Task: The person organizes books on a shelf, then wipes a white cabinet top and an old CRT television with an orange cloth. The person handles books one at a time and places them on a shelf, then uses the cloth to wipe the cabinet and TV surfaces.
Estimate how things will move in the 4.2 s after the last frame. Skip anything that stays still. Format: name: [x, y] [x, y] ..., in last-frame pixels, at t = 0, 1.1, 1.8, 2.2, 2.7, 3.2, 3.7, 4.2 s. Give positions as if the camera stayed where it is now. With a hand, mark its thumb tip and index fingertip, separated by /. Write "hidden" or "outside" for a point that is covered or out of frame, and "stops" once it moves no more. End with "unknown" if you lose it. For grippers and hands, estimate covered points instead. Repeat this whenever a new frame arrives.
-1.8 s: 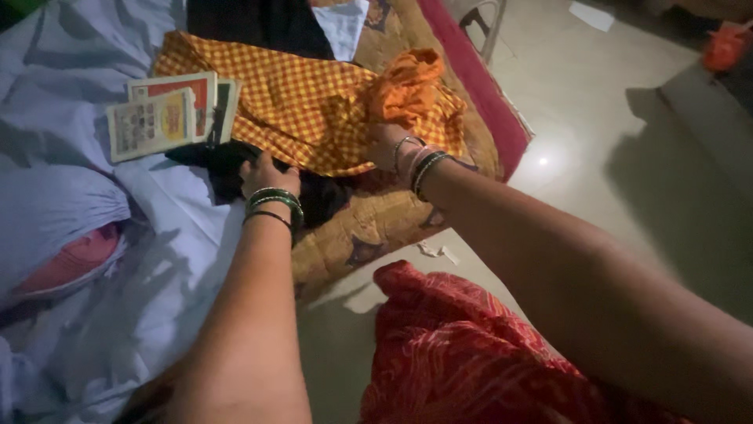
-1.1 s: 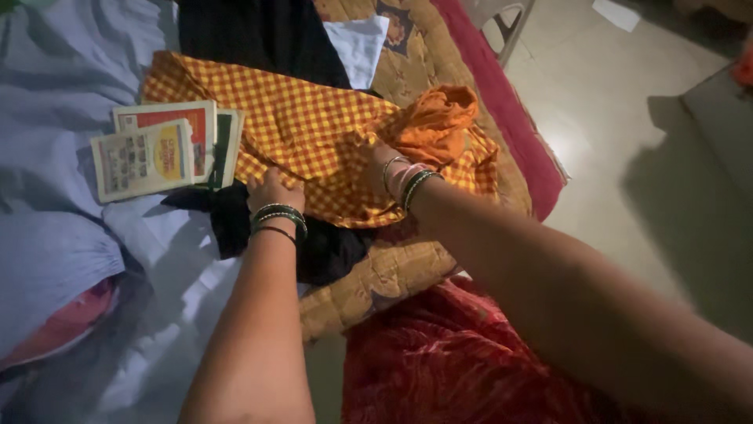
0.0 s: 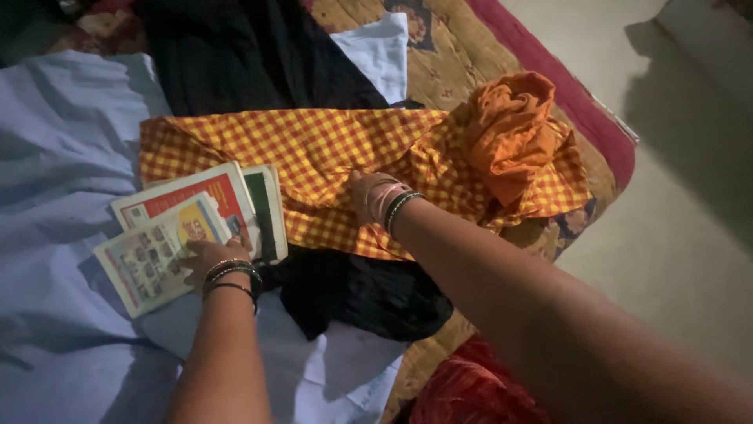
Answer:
white booklet with yellow oval: [165, 253] [289, 187] [217, 205] [283, 173] [445, 91] [564, 37] outside outside
left hand: [235, 238]/[184, 243] [320, 205]/[305, 202] [192, 216]/[210, 199] [249, 187]/[256, 177] [429, 81]/[422, 81] [569, 60]/[544, 51] outside outside
right hand: [365, 219]/[358, 174] [312, 159]/[305, 170] [256, 214]/[257, 205] [327, 192]/[323, 180] [575, 112]/[551, 103] outside/[731, 24] outside outside

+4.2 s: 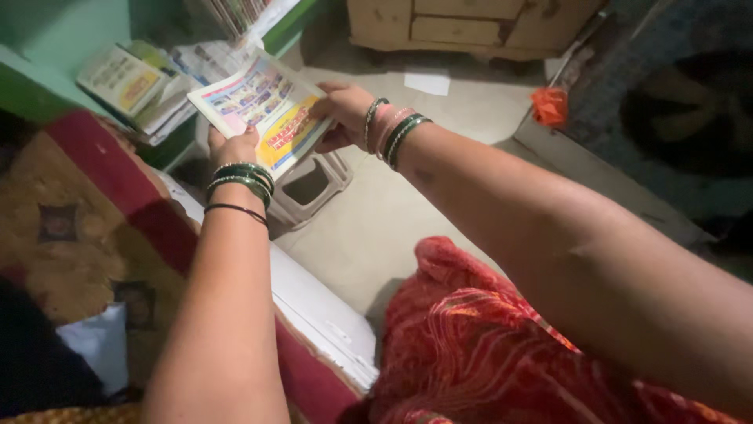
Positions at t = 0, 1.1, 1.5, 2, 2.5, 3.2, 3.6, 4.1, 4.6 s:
white booklet with yellow oval: [261, 113] [189, 112] [179, 65] [179, 65] [179, 65] [179, 65] [179, 65] hidden hidden
orange cloth: hidden hidden hidden hidden [204, 354] outside outside outside outside
left hand: [257, 129]/[232, 109] [159, 114]/[162, 129] [204, 159]/[177, 169] [211, 220]/[183, 240] [211, 320]/[185, 352] [462, 16]/[454, 9] outside outside outside
right hand: [312, 109]/[314, 86] [207, 98]/[198, 82] [258, 165]/[256, 159] [253, 172]/[254, 174] [294, 208]/[295, 207] outside outside outside outside

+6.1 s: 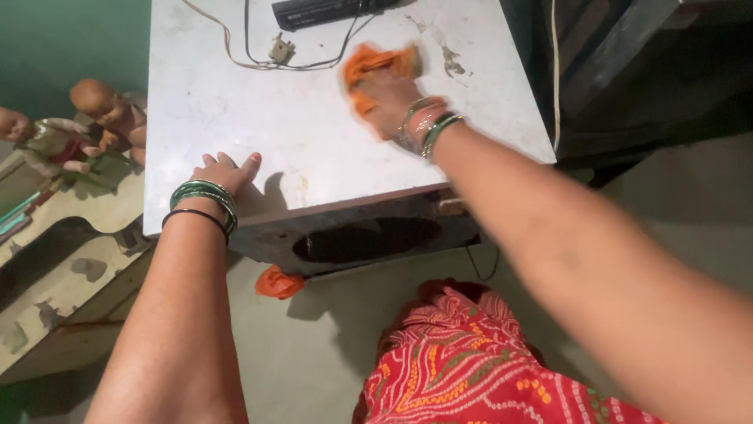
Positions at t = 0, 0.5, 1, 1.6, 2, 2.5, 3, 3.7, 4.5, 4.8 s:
orange cloth: [379, 78] [294, 141] [439, 66] [318, 117] [392, 96] [283, 137] [300, 119] [353, 83] [237, 106] [225, 98]
left hand: [258, 158]/[222, 157] [265, 144]/[235, 167] [263, 148]/[230, 161] [256, 148]/[217, 141] [252, 142]/[219, 145] [207, 157]/[183, 154] [214, 157]/[178, 151] [205, 155]/[190, 166] [203, 148]/[154, 137] [204, 139]/[154, 132]
right hand: [373, 112]/[372, 111] [293, 176]/[292, 167] [406, 70]/[407, 51] [314, 151]/[303, 135] [369, 103]/[375, 112] [283, 160]/[270, 141] [272, 134]/[279, 136] [315, 104]/[317, 92] [218, 146]/[212, 123] [224, 137]/[207, 115]

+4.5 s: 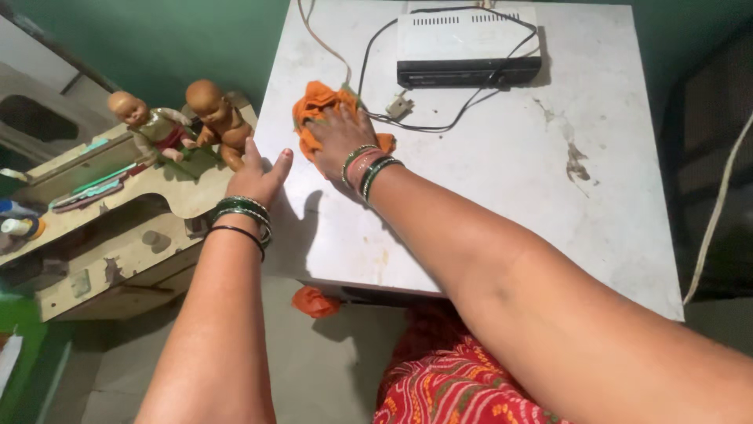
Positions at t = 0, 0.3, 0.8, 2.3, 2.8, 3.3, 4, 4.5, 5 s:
orange cloth: [329, 118] [319, 108] [285, 101] [289, 113] [309, 118] [370, 139] [492, 150] [344, 200] [526, 175]
left hand: [288, 156]/[244, 138] [292, 148]/[245, 134] [277, 135]/[237, 130] [280, 150]/[233, 142] [297, 146]/[246, 130] [278, 185]/[243, 158] [296, 220]/[258, 190] [315, 220]/[277, 187] [308, 218]/[269, 192]
right hand: [303, 157]/[301, 132] [310, 148]/[298, 124] [288, 131]/[272, 113] [292, 148]/[272, 126] [303, 160]/[288, 129] [339, 169]/[344, 148] [454, 170]/[467, 136] [326, 240]/[323, 200] [483, 185]/[495, 152]

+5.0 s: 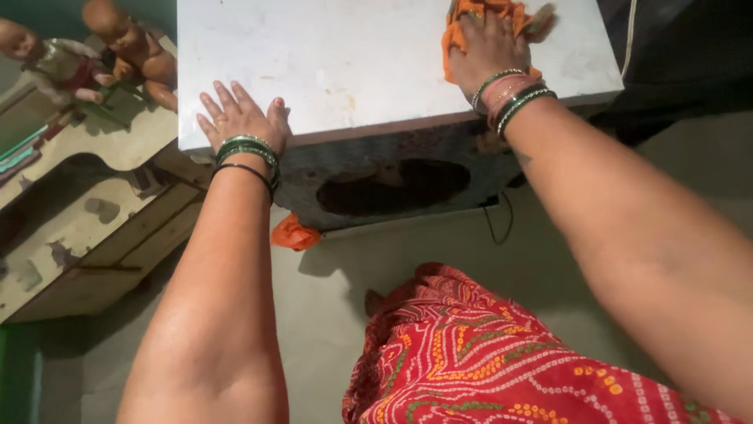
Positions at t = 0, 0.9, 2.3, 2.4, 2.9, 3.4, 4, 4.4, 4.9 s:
orange cloth: [488, 33] [493, 43] [381, 86] [412, 74] [459, 64] [428, 78] [378, 100] [415, 126] [386, 157]
left hand: [277, 101]/[230, 81] [276, 95]/[235, 73] [333, 108]/[296, 87] [333, 110]/[298, 88] [344, 108]/[301, 87] [335, 104]/[302, 86] [339, 107]/[310, 84] [342, 110]/[310, 88] [346, 117]/[313, 93]
right hand: [449, 50]/[458, 14] [478, 47]/[483, 54] [383, 130]/[366, 100] [402, 116]/[390, 88] [432, 95]/[431, 75] [439, 111]/[413, 85] [404, 136]/[382, 107] [419, 159]/[408, 120] [399, 167]/[400, 128]

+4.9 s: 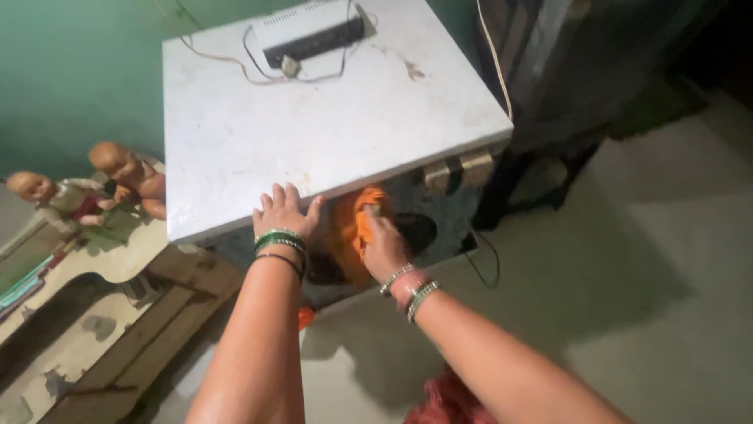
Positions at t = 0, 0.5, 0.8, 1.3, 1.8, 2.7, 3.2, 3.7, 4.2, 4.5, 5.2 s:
orange cloth: [362, 224] [346, 187] [451, 142] [353, 153] [293, 226] [319, 68] [194, 252] [256, 197] [310, 147] [312, 148] [287, 155]
left hand: [321, 197]/[287, 181] [316, 198]/[288, 184] [317, 204]/[286, 187] [306, 201]/[286, 187] [243, 206]/[222, 198] [111, 272]/[67, 270] [120, 253]/[80, 257] [225, 224]/[196, 209] [247, 235]/[208, 214] [252, 249]/[209, 226] [224, 240]/[195, 231]
right hand: [375, 230]/[369, 196] [349, 204]/[332, 192] [436, 128]/[430, 119] [349, 176]/[334, 168] [329, 228]/[305, 226] [309, 107]/[305, 78] [221, 235]/[189, 239] [282, 210]/[252, 207] [302, 185]/[287, 161] [303, 181]/[290, 158] [277, 178]/[266, 159]

